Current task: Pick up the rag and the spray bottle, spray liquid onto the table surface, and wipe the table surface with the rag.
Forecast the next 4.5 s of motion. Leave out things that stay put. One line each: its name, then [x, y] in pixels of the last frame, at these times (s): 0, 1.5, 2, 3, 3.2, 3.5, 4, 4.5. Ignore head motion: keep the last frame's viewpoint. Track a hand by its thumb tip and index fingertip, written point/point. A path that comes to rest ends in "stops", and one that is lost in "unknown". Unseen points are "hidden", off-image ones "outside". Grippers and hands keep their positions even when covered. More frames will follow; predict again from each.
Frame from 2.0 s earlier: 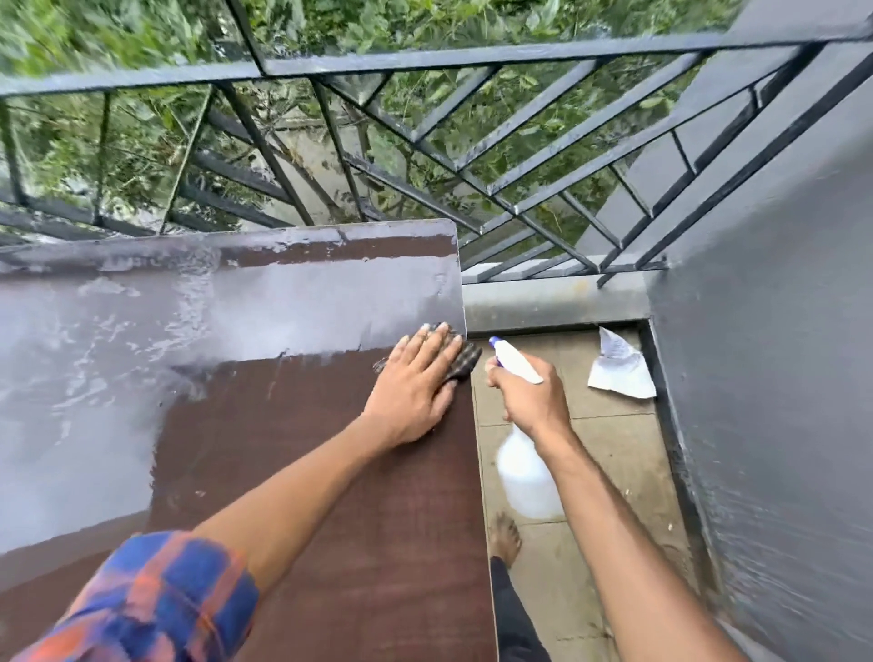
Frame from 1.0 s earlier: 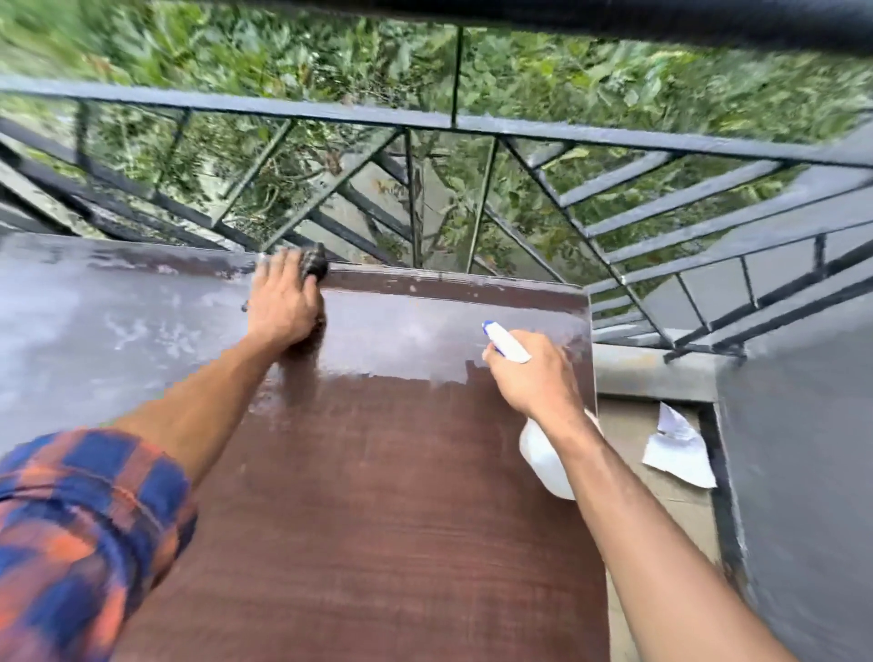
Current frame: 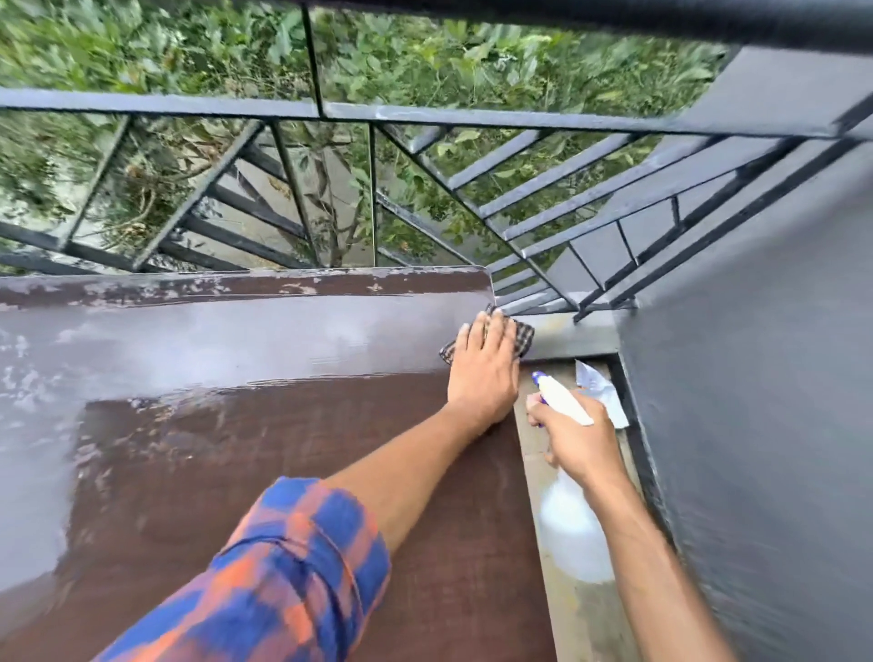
dark checkered rag: [494, 338] [463, 427] [452, 461] [400, 514] [507, 533] [527, 570] [203, 611] outside
white spray bottle with blue nozzle: [573, 498] [578, 590] [573, 637] [536, 657] outside outside outside outside
left hand: [510, 368]/[503, 334] [488, 457]/[475, 414] [463, 492]/[461, 448] [434, 537]/[402, 488] [534, 593]/[534, 539] [538, 625]/[548, 571] [234, 643]/[209, 594] outside
right hand: [533, 408]/[532, 420] [520, 490]/[521, 495] [506, 529]/[511, 538] [481, 548]/[481, 554] [546, 563]/[538, 561] [578, 617]/[571, 612] outside/[422, 660] outside

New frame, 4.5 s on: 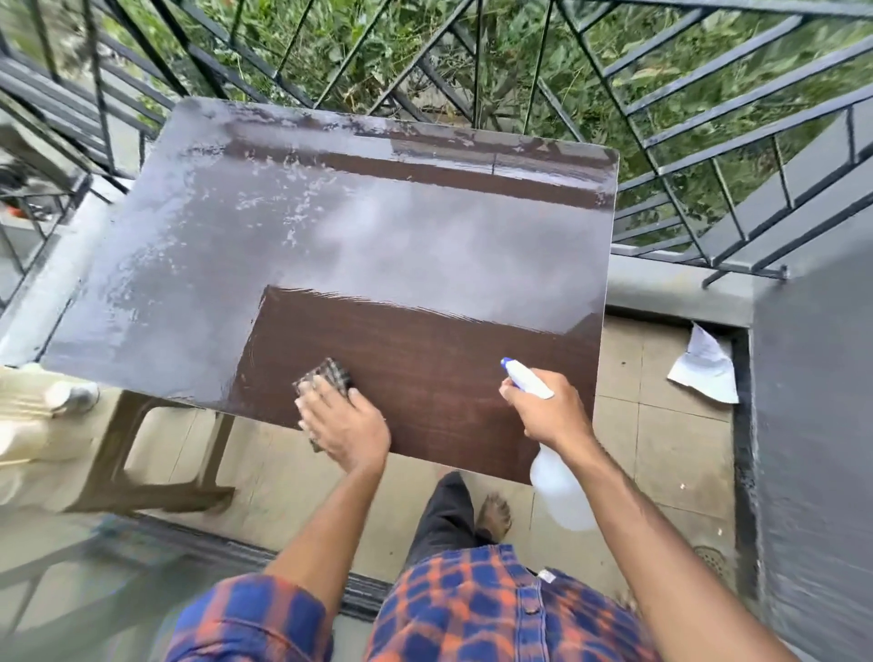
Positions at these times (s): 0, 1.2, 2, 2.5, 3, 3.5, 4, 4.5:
dark checkered rag: [325, 388] [475, 450] [115, 352] [286, 366] [207, 330] [69, 336] [80, 312] [222, 296]
white spray bottle with blue nozzle: [557, 467] [565, 518] [279, 452] [316, 437] [264, 416] [132, 401] [121, 396] [149, 398]
left hand: [358, 396]/[327, 384] [461, 475]/[491, 452] [132, 366]/[113, 347] [296, 398]/[301, 360] [215, 352]/[215, 323] [78, 354]/[67, 330] [93, 328]/[79, 302] [226, 326]/[231, 284]
right hand: [505, 388]/[504, 391] [528, 425]/[524, 423] [242, 384]/[255, 394] [289, 367]/[290, 375] [239, 354]/[238, 362] [109, 345]/[115, 354] [114, 337]/[111, 341] [166, 330]/[155, 330]

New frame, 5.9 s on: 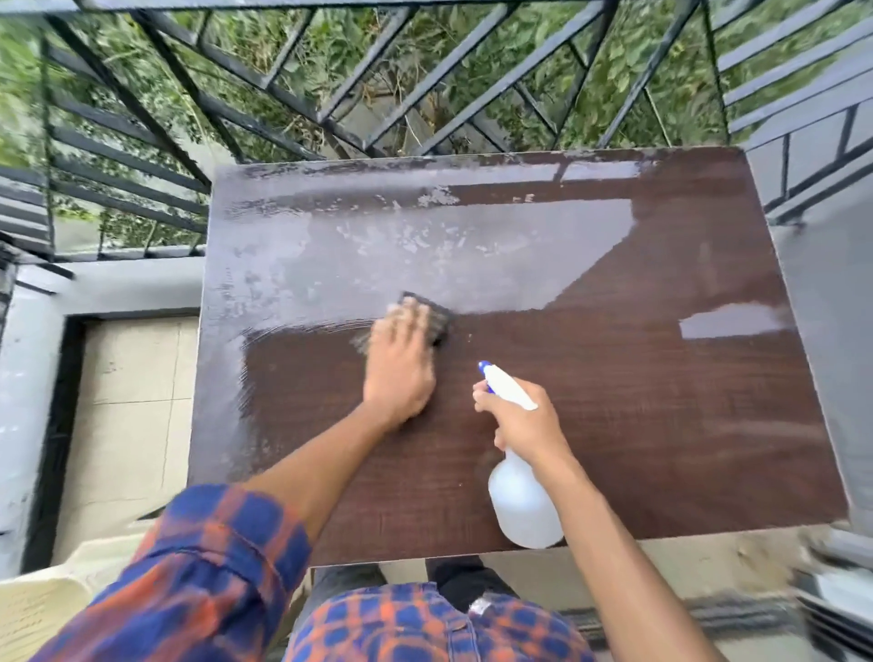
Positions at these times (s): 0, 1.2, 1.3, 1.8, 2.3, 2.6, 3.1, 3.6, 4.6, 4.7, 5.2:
dark checkered rag: [413, 322] [230, 301] [261, 275] [480, 281] [255, 234] [233, 241] [251, 183] [488, 186] [528, 307] [538, 325] [338, 323]
white spray bottle with blue nozzle: [520, 478] [327, 421] [349, 421] [436, 407] [377, 381] [347, 370] [378, 349] [511, 373] [576, 446] [587, 447] [540, 472]
left hand: [426, 352]/[419, 312] [258, 315]/[232, 286] [280, 299]/[262, 264] [473, 307]/[491, 284] [270, 253]/[252, 227] [252, 258]/[228, 233] [276, 184]/[254, 163] [505, 207]/[502, 171] [534, 345]/[538, 308] [545, 368]/[559, 334] [369, 344]/[339, 319]
right hand: [481, 402]/[476, 402] [302, 344]/[297, 343] [329, 345]/[323, 343] [419, 333]/[414, 324] [347, 315]/[345, 313] [312, 308]/[305, 305] [340, 285]/[334, 282] [482, 304]/[477, 299] [554, 362]/[551, 354] [566, 364]/[563, 356] [516, 386]/[512, 374]

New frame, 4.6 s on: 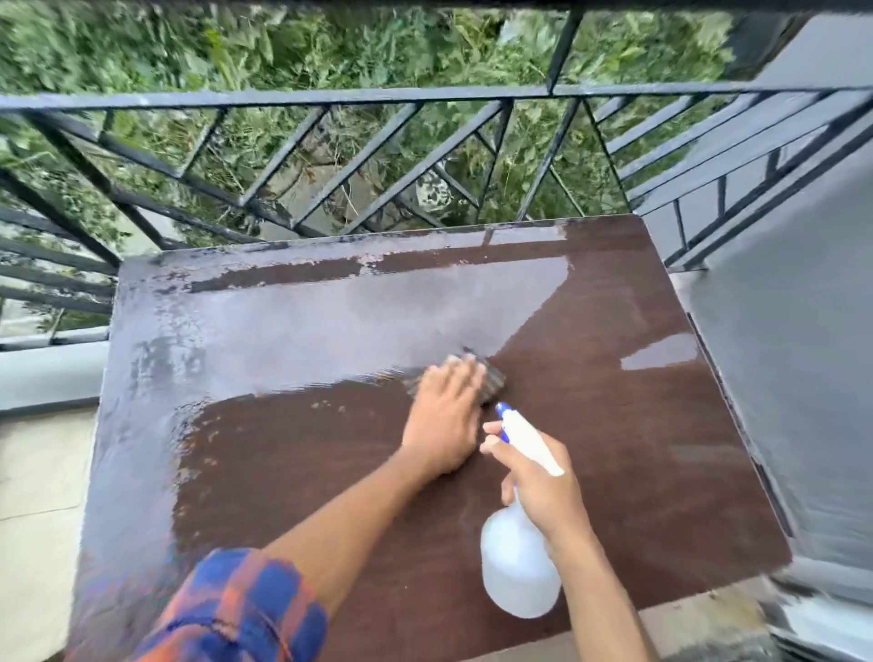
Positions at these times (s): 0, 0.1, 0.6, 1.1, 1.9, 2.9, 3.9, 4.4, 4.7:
dark checkered rag: [464, 377] [475, 395] [262, 415] [433, 621] outside [325, 532] [354, 412] [152, 427] [366, 360]
white spray bottle with blue nozzle: [520, 532] [531, 532] [485, 570] outside outside [379, 649] [463, 543] [378, 554] [404, 512]
left hand: [473, 416]/[474, 377] [486, 439]/[497, 402] [297, 434]/[263, 410] outside/[459, 621] outside/[123, 661] [341, 565]/[346, 516] [357, 442]/[358, 402] [190, 429]/[144, 419] [382, 392]/[380, 351]
right hand: [490, 441]/[485, 432] [501, 441]/[498, 432] [451, 474]/[446, 461] [491, 558]/[491, 541] outside [320, 547]/[317, 543] [404, 465]/[399, 460] [308, 484]/[304, 480] [354, 437]/[346, 432]

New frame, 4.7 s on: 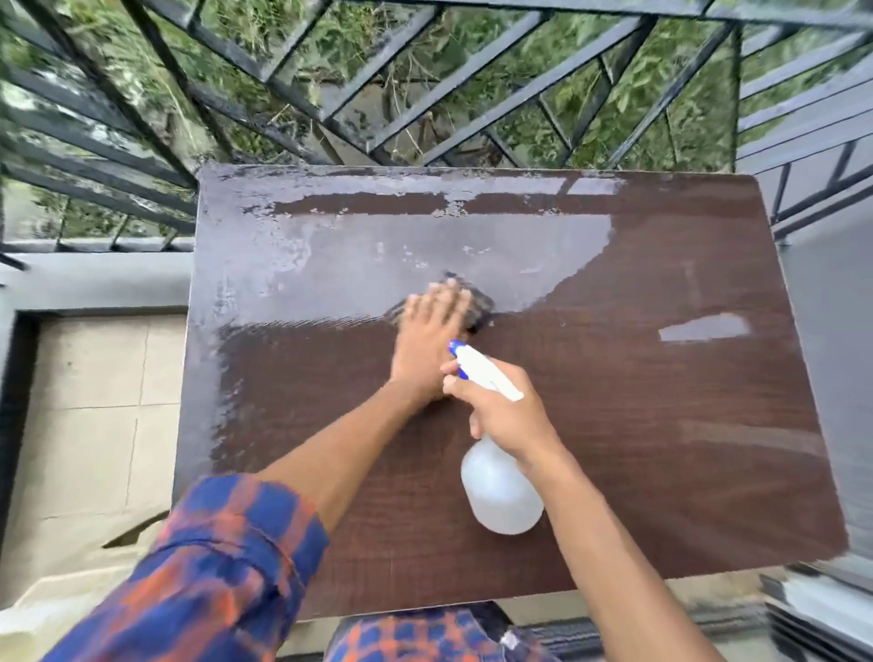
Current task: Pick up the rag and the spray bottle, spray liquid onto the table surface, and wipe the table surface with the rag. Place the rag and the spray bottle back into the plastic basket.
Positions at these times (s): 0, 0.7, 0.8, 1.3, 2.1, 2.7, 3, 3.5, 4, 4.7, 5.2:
dark checkered rag: [447, 304] [222, 227] [223, 204] [552, 256] [550, 524] [302, 593] [133, 629] outside outside outside outside
white spray bottle with blue nozzle: [498, 461] [423, 424] [428, 420] [566, 434] [671, 535] [537, 632] [318, 650] outside outside outside outside
left hand: [462, 339]/[460, 298] [243, 232]/[206, 212] [254, 205]/[213, 188] [571, 284]/[572, 246] [576, 587]/[589, 532] [268, 651]/[316, 616] outside/[85, 660] outside outside outside outside
right hand: [449, 383]/[442, 377] [367, 344]/[361, 338] [377, 338]/[369, 332] [544, 343]/[539, 330] [649, 459]/[641, 450] [483, 561]/[477, 553] [198, 629]/[188, 631] outside outside outside [124, 647]/[104, 604]

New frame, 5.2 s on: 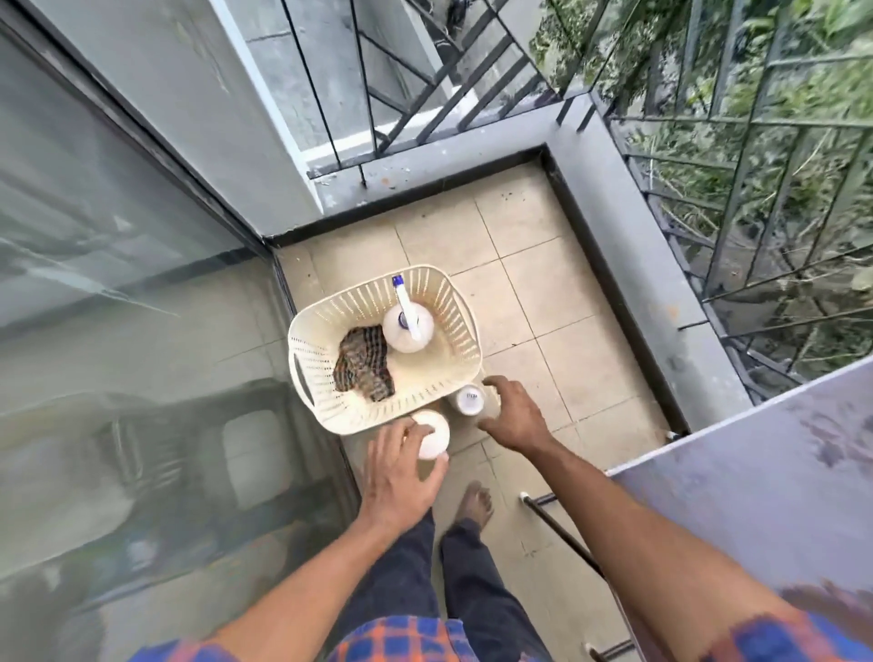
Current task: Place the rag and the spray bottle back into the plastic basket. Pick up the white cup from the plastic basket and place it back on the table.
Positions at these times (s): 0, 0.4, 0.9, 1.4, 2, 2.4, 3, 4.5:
jar with white lid: [428, 435] [428, 435] [431, 445] [546, 400] [850, 456] outside outside hidden
small white mug: [469, 400] [462, 400] [466, 411] [609, 408] outside outside outside hidden
left hand: [442, 457]/[429, 435] [447, 468]/[409, 419] [451, 459]/[412, 428] [565, 430]/[532, 366] [862, 502]/[854, 424] outside outside [384, 492]/[349, 463]
right hand: [476, 425]/[485, 384] [458, 422]/[466, 387] [456, 426]/[468, 400] [593, 430]/[608, 394] outside outside outside [441, 471]/[441, 426]

